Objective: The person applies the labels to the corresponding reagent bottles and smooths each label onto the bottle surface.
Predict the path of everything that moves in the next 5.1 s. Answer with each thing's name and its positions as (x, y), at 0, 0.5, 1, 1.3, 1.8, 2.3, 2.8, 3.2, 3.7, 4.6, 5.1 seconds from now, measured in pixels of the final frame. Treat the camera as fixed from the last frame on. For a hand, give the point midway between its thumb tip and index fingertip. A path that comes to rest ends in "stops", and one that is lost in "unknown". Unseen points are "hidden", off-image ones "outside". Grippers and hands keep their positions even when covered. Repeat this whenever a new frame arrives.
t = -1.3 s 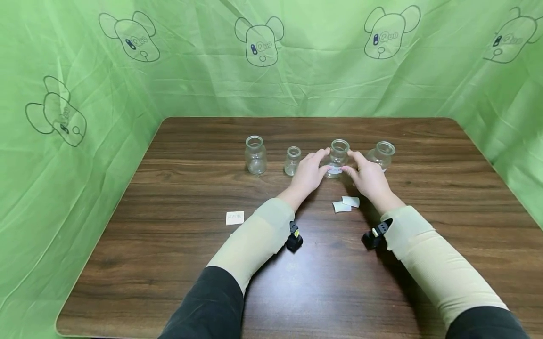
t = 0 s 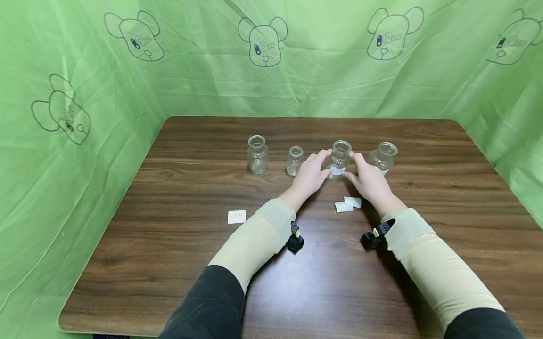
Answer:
white adhesive label: (237, 217) (237, 217) (237, 217) (237, 217) (237, 217) (237, 217) (237, 217) (237, 217) (237, 217) (249, 199) (279, 187)
left hand: (331, 160) (330, 160) (327, 167) (325, 173) (304, 175) (277, 177) (254, 184) (242, 193) (236, 210) (247, 199) (275, 186)
right hand: (347, 164) (347, 164) (354, 166) (352, 170) (351, 177) (351, 181) (349, 184) (351, 186) (351, 188) (340, 186) (313, 183)

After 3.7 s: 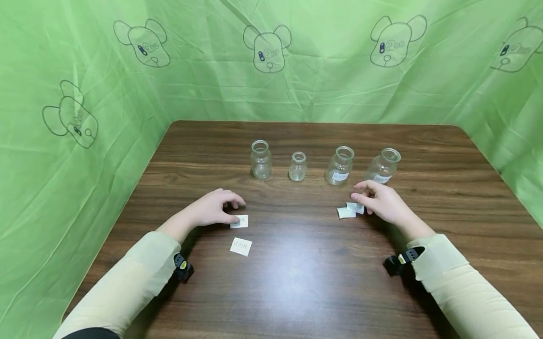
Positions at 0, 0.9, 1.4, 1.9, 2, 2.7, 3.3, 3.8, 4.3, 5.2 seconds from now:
white adhesive label: (240, 221) (252, 203) (281, 191) (296, 187) (298, 187) (307, 183) (306, 183) (307, 186) (302, 182) (289, 178)
pale label backing paper: hidden hidden hidden hidden hidden hidden hidden hidden (312, 183) (343, 190)
left hand: (239, 214) (250, 203) (277, 191) (294, 186) (297, 186) (306, 185) (305, 185) (303, 186) (293, 183) (278, 179)
right hand: (353, 193) (343, 191) (315, 188) (303, 187) (304, 186) (306, 185) (305, 184) (310, 188) (319, 187) (354, 191)

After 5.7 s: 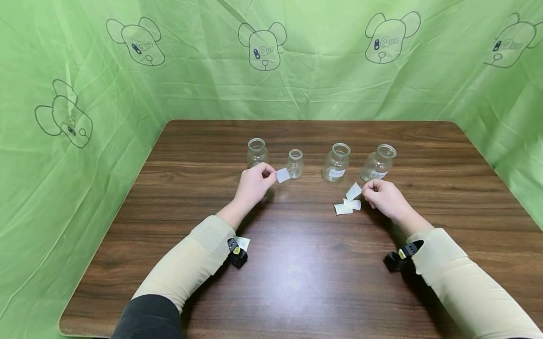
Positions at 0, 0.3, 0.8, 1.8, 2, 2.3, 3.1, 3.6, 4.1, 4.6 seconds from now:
white adhesive label: (283, 175) (284, 175) (286, 175) (299, 178) (300, 175) (293, 174) stops
left hand: (273, 175) (274, 175) (275, 174) (297, 180) (297, 180) (285, 173) (285, 171) stops
right hand: (367, 195) (370, 200) (351, 190) (299, 176) (299, 177) (299, 176) (299, 177) (299, 174) (302, 170) (297, 164)

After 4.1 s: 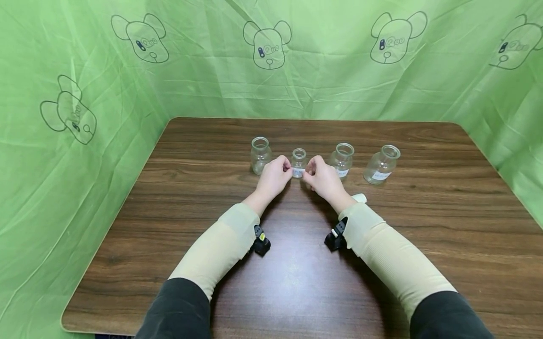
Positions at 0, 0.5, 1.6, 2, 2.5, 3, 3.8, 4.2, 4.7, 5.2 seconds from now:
left hand: (289, 168) (288, 167) (292, 167) (289, 168) (289, 169) (290, 169) (290, 167) (286, 170) (272, 183) (248, 202)
right hand: (305, 170) (301, 164) (306, 168) (305, 170) (302, 172) (306, 170) (305, 164) (305, 167) (299, 178) (302, 181)

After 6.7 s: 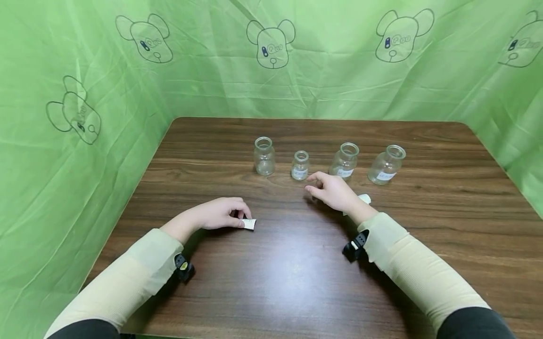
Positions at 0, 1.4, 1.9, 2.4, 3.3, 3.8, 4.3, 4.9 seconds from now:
white adhesive label: (248, 224) (288, 188) (298, 184) (304, 183) (305, 184) (303, 183) (299, 179) (282, 178)
pale label backing paper: hidden hidden hidden hidden hidden hidden (310, 179) (332, 182)
left hand: (244, 225) (285, 188) (294, 184) (302, 184) (303, 184) (297, 181) (288, 179) (272, 177)
right hand: (306, 184) (293, 192) (300, 187) (302, 185) (303, 184) (306, 185) (317, 184) (341, 184)

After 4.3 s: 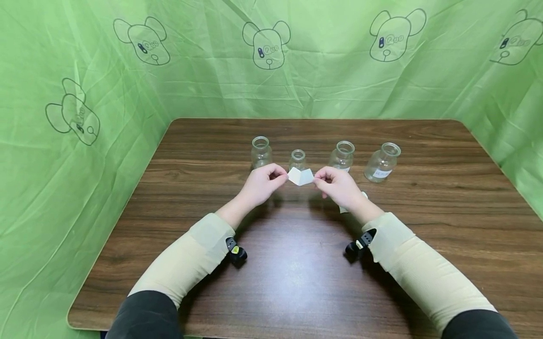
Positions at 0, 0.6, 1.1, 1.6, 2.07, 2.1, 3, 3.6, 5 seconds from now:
white adhesive label: (294, 176) (279, 176) (272, 177) (266, 174) (259, 173) (259, 173) (271, 174) (270, 171) (260, 169)
pale label backing paper: (306, 177) (328, 180) (348, 183) (359, 190) stops
left hand: (285, 177) (269, 175) (262, 177) (255, 175) (248, 173) (248, 173) (262, 175) (268, 177) (252, 165)
right hand: (314, 182) (337, 182) (358, 186) (372, 195) (370, 190) (368, 189) (275, 173) (271, 172) (267, 168)

